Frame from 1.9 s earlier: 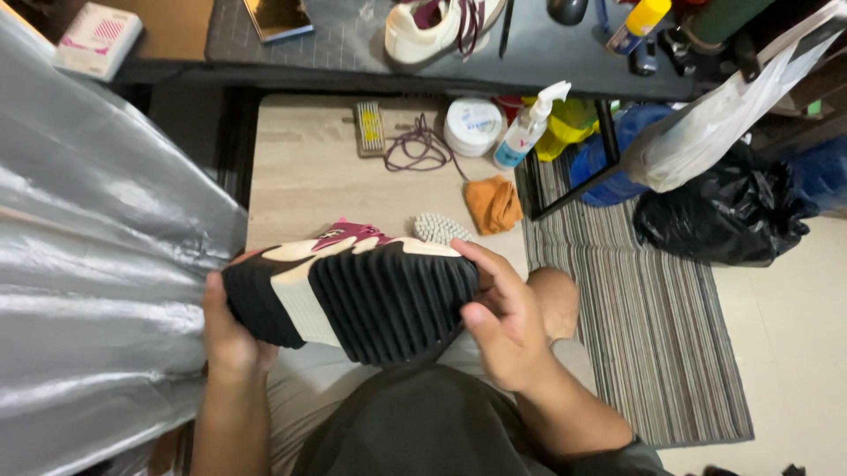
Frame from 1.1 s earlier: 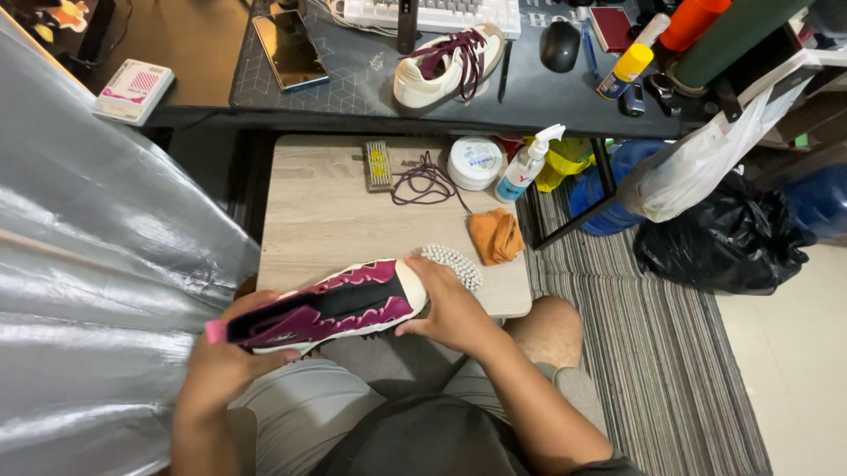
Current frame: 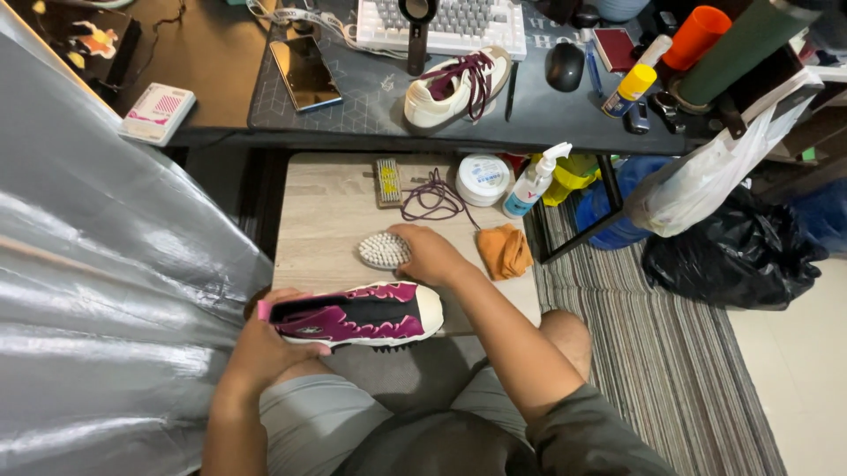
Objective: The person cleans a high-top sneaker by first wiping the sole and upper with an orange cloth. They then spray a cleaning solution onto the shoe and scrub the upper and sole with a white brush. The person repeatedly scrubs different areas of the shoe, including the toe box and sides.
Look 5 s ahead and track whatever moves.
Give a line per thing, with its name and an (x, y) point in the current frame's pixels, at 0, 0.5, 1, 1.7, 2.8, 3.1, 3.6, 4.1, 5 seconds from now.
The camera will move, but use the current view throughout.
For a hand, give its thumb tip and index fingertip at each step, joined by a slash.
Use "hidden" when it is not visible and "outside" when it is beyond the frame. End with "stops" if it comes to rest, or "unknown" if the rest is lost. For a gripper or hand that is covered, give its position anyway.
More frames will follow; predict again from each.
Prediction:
magenta high-top sneaker: (353, 316) (353, 304) (352, 305) (353, 307) (352, 309) (352, 309) (352, 307) (351, 305) (342, 296)
white spray bottle with blue label: (532, 184) (532, 184) (529, 177) (503, 324) (477, 370) (479, 377) (480, 366) (511, 287) (516, 189)
left hand: (334, 360)/(307, 301) (330, 338)/(310, 286) (329, 342)/(312, 291) (331, 341)/(307, 286) (333, 338)/(307, 289) (335, 339)/(309, 289) (337, 336)/(311, 289) (337, 337)/(311, 289) (314, 315)/(273, 265)
right hand: (400, 275)/(388, 231) (544, 181)/(562, 176) (520, 167)/(566, 141) (507, 293)/(483, 265) (460, 321)/(442, 328) (456, 331)/(437, 331) (459, 315)/(439, 317) (516, 250)/(508, 231) (473, 217)/(483, 203)

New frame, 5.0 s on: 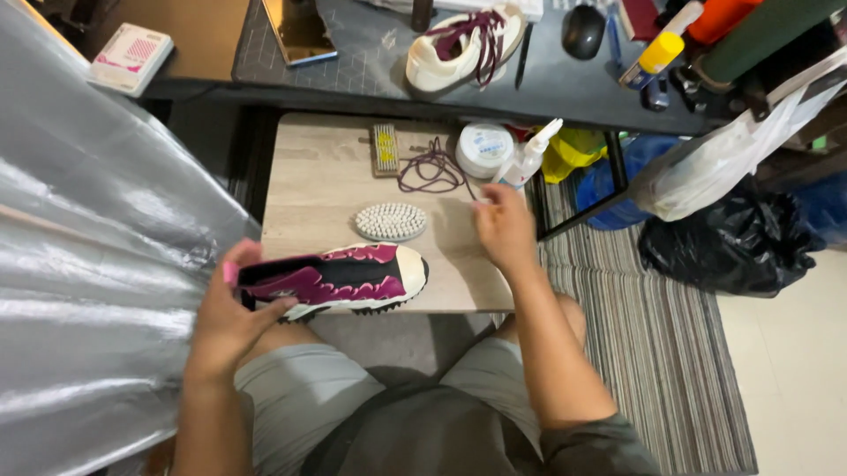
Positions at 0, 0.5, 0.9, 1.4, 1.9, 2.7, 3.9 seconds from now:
magenta high-top sneaker: (332, 282) (330, 291) (333, 299) (336, 297) (334, 300) stops
white oval scrub brush: (390, 221) (386, 226) (458, 254) (457, 273) (455, 280) (405, 246) (433, 311)
left hand: (302, 303)/(258, 247) (389, 338)/(392, 304) (380, 310)/(382, 261) (378, 316)/(374, 254) (388, 325)/(363, 272) (382, 284)/(369, 271) (388, 330)/(371, 275)
right hand: (476, 203)/(486, 188) (405, 244)/(384, 208) (472, 284)/(478, 232) (454, 291)/(472, 260) (447, 308)/(472, 259) (391, 269)/(391, 231) (418, 339)/(432, 291)

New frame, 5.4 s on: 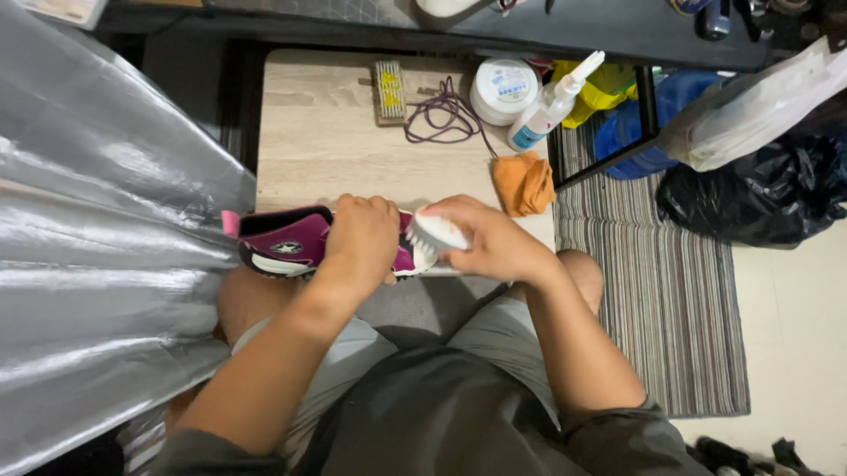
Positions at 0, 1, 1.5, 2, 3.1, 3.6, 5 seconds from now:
magenta high-top sneaker: (336, 242) (332, 212) (345, 206) (337, 200) (336, 204) stops
white oval scrub brush: (437, 234) (434, 226) (417, 252) (413, 257) (424, 245) (424, 245) (450, 235)
left hand: (389, 227)/(386, 219) (396, 226)/(399, 216) (397, 207)/(381, 201) (388, 201)/(376, 205) (373, 213)/(375, 207) (372, 213)/(375, 207) (370, 210)/(381, 201)
right hand: (442, 257)/(422, 213) (414, 262)/(410, 215) (396, 299)/(389, 240) (395, 303)/(385, 263) (401, 281)/(395, 238) (403, 284)/(396, 241) (439, 247)/(460, 211)

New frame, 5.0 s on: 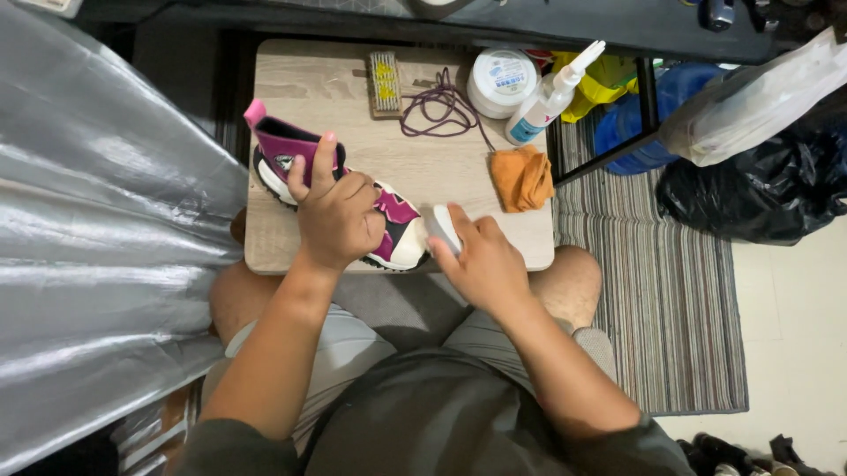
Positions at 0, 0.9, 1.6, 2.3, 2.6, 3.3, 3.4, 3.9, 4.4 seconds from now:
white oval scrub brush: (443, 231) (425, 248) (416, 249) (428, 203) (413, 247) (427, 194) (419, 221) (412, 250) (419, 238)
right hand: (432, 243)/(453, 207) (422, 277)/(407, 235) (392, 301)/(380, 278) (411, 232)/(400, 202) (391, 295)/(374, 270) (410, 219)/(403, 189) (394, 265)/(381, 235) (385, 297)/(372, 272) (391, 284)/(383, 253)

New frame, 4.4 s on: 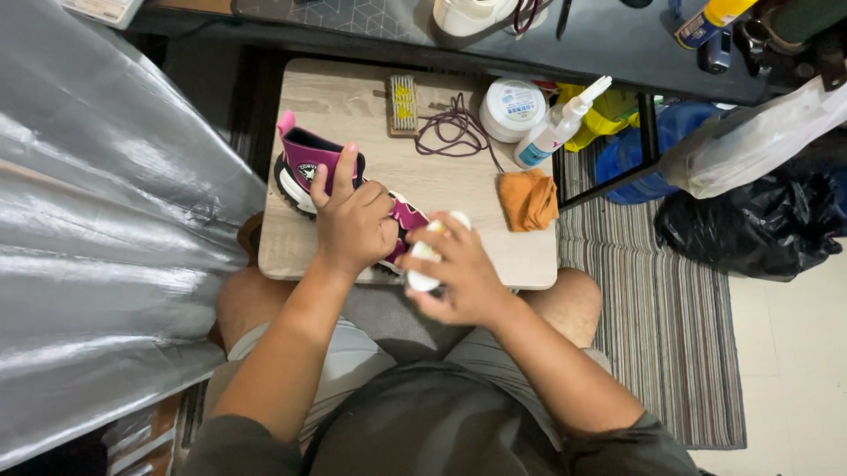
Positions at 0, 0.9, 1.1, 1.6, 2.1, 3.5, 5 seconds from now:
white oval scrub brush: (434, 253) (447, 235) (441, 253) (450, 243) (435, 256) (445, 237) (452, 223)
right hand: (405, 296)/(400, 265) (425, 252)/(425, 220) (415, 277)/(416, 240) (426, 267)/(428, 233) (407, 295)/(405, 260) (423, 264)/(423, 233) (430, 244)/(428, 216)

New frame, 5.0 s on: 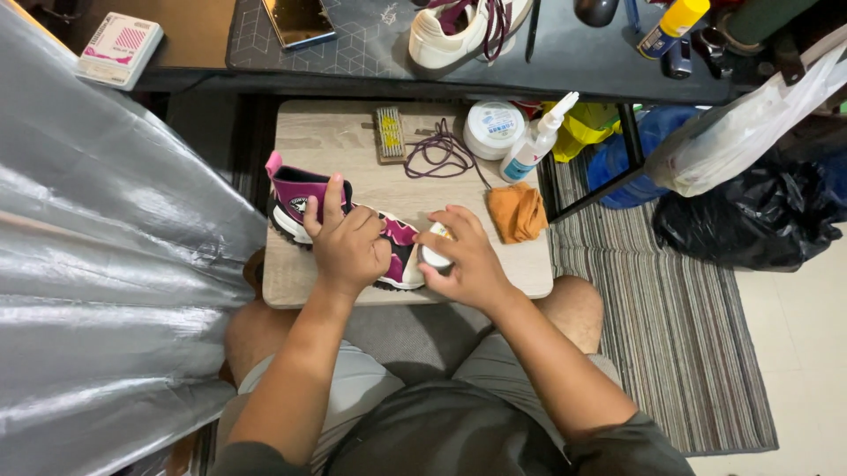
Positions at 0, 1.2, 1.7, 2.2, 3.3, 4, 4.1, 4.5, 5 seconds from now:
white oval scrub brush: (438, 246) (411, 285) (424, 274) (419, 275) (447, 224) stops
white spray bottle with blue label: (533, 145) (533, 145) (533, 145) (533, 145) (533, 145) (562, 172) (533, 239) (469, 329) (461, 344)
right hand: (418, 268)/(414, 241) (393, 330)/(379, 321) (398, 318)/(390, 298) (400, 322)/(387, 303) (503, 178)/(532, 172) (555, 149)/(602, 101) (525, 201)/(523, 173) (445, 280)/(430, 276) (428, 306)/(418, 301)

